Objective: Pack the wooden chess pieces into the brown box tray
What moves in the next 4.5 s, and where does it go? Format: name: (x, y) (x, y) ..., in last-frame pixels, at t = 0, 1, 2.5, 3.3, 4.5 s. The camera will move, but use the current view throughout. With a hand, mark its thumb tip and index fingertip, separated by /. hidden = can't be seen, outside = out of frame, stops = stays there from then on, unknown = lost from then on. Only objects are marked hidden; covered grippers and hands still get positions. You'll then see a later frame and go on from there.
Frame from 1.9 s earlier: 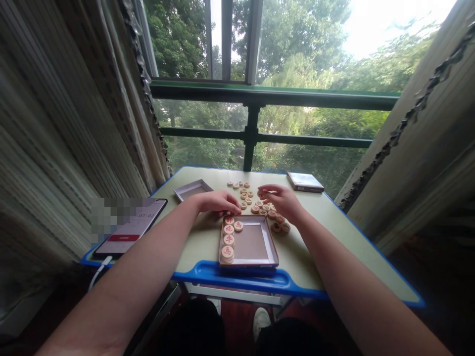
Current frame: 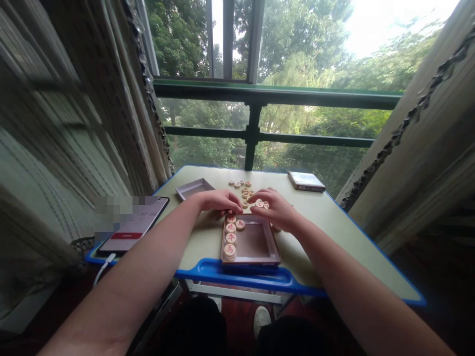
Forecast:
round wooden chess piece: (254, 208) (228, 239) stops
right hand: (251, 210)/(247, 206) (230, 253)/(223, 250) (236, 228)/(235, 228) (256, 201)/(256, 200) (252, 206)/(254, 204)

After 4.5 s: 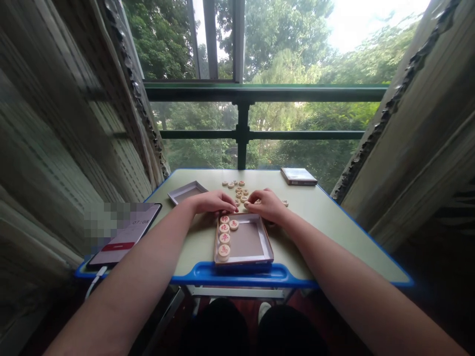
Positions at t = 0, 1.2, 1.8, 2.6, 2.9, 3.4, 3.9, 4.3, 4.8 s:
round wooden chess piece: (248, 205) (246, 229) (238, 221) (232, 223) (232, 223) (232, 221) stops
right hand: (246, 205)/(247, 203) (248, 231)/(247, 229) (240, 226)/(239, 221) (233, 227)/(233, 220) (234, 232)/(233, 219) (233, 228)/(234, 216) (250, 210)/(250, 203) (271, 208)/(270, 208) (266, 213)/(268, 209)

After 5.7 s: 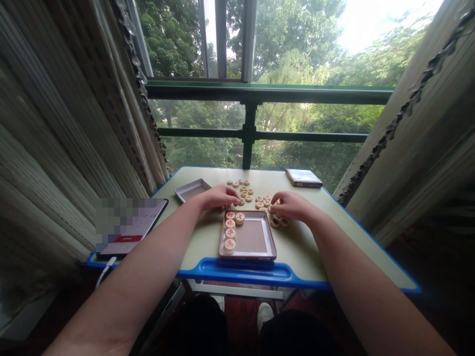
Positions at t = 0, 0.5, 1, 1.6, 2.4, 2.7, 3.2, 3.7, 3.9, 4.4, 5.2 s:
round wooden chess piece: hidden hidden (247, 177) (248, 173) (246, 234) (245, 232) (243, 228) stops
left hand: (244, 204)/(240, 204) (244, 205)/(241, 206) (240, 202)/(240, 204) (240, 203)/(239, 205) (241, 205)/(239, 207) (242, 206)/(238, 207) (243, 206)/(238, 208) (243, 206)/(239, 208) (243, 206)/(238, 208) (241, 210)/(239, 212) (243, 213)/(237, 214)
right hand: (270, 209)/(272, 206) (267, 207)/(265, 206) (249, 181)/(244, 179) (245, 178)/(246, 178) (249, 238)/(252, 230) (252, 234)/(249, 232) (247, 229)/(252, 231) (244, 232)/(251, 233) (253, 213)/(257, 218) (266, 209)/(268, 207) (266, 208)/(269, 207)

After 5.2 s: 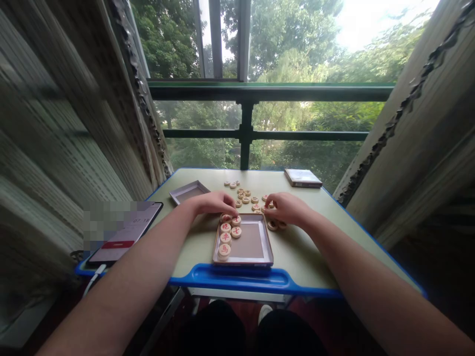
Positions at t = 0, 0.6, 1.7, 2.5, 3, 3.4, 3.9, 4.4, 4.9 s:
round wooden chess piece: (265, 209) (265, 210) (247, 236) (236, 231) stops
right hand: (263, 211)/(267, 210) (265, 209)/(267, 205) (251, 239)/(250, 231) (236, 235)/(241, 228) (243, 229)/(242, 221) (273, 194)/(270, 194) (273, 197)/(270, 195) (257, 206)/(258, 206) (258, 204)/(259, 203)

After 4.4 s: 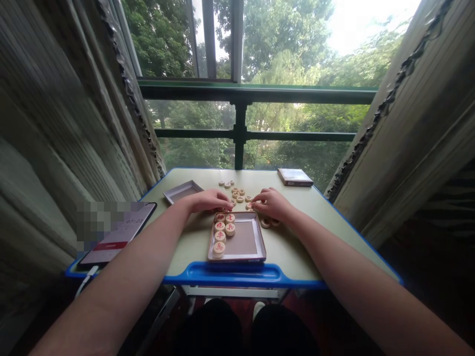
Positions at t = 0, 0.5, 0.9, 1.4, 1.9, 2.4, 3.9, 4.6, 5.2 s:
round wooden chess piece: hidden hidden (253, 202) (255, 203) (241, 237) (236, 243) (231, 240) stops
right hand: (251, 204)/(252, 204) (252, 202)/(253, 201) (254, 201)/(254, 201) (254, 203)/(256, 202) (241, 242)/(241, 235) (241, 244)/(244, 238) (239, 239)/(244, 236) (246, 223)/(248, 226) (258, 194)/(258, 195)

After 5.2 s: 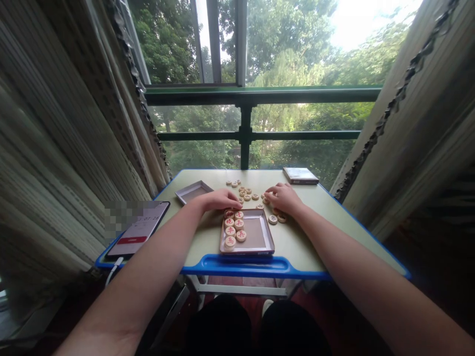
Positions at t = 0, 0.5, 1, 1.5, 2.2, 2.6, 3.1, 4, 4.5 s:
round wooden chess piece: (266, 198) (266, 200) (253, 222) (251, 224) (242, 231) stops
right hand: (265, 193)/(265, 194) (264, 194)/(265, 194) (253, 223)/(253, 220) (252, 224)/(251, 222) (247, 235)/(244, 231) (244, 236)/(244, 234) (244, 238)/(246, 234) (247, 227)/(252, 223) (276, 186)/(277, 191)

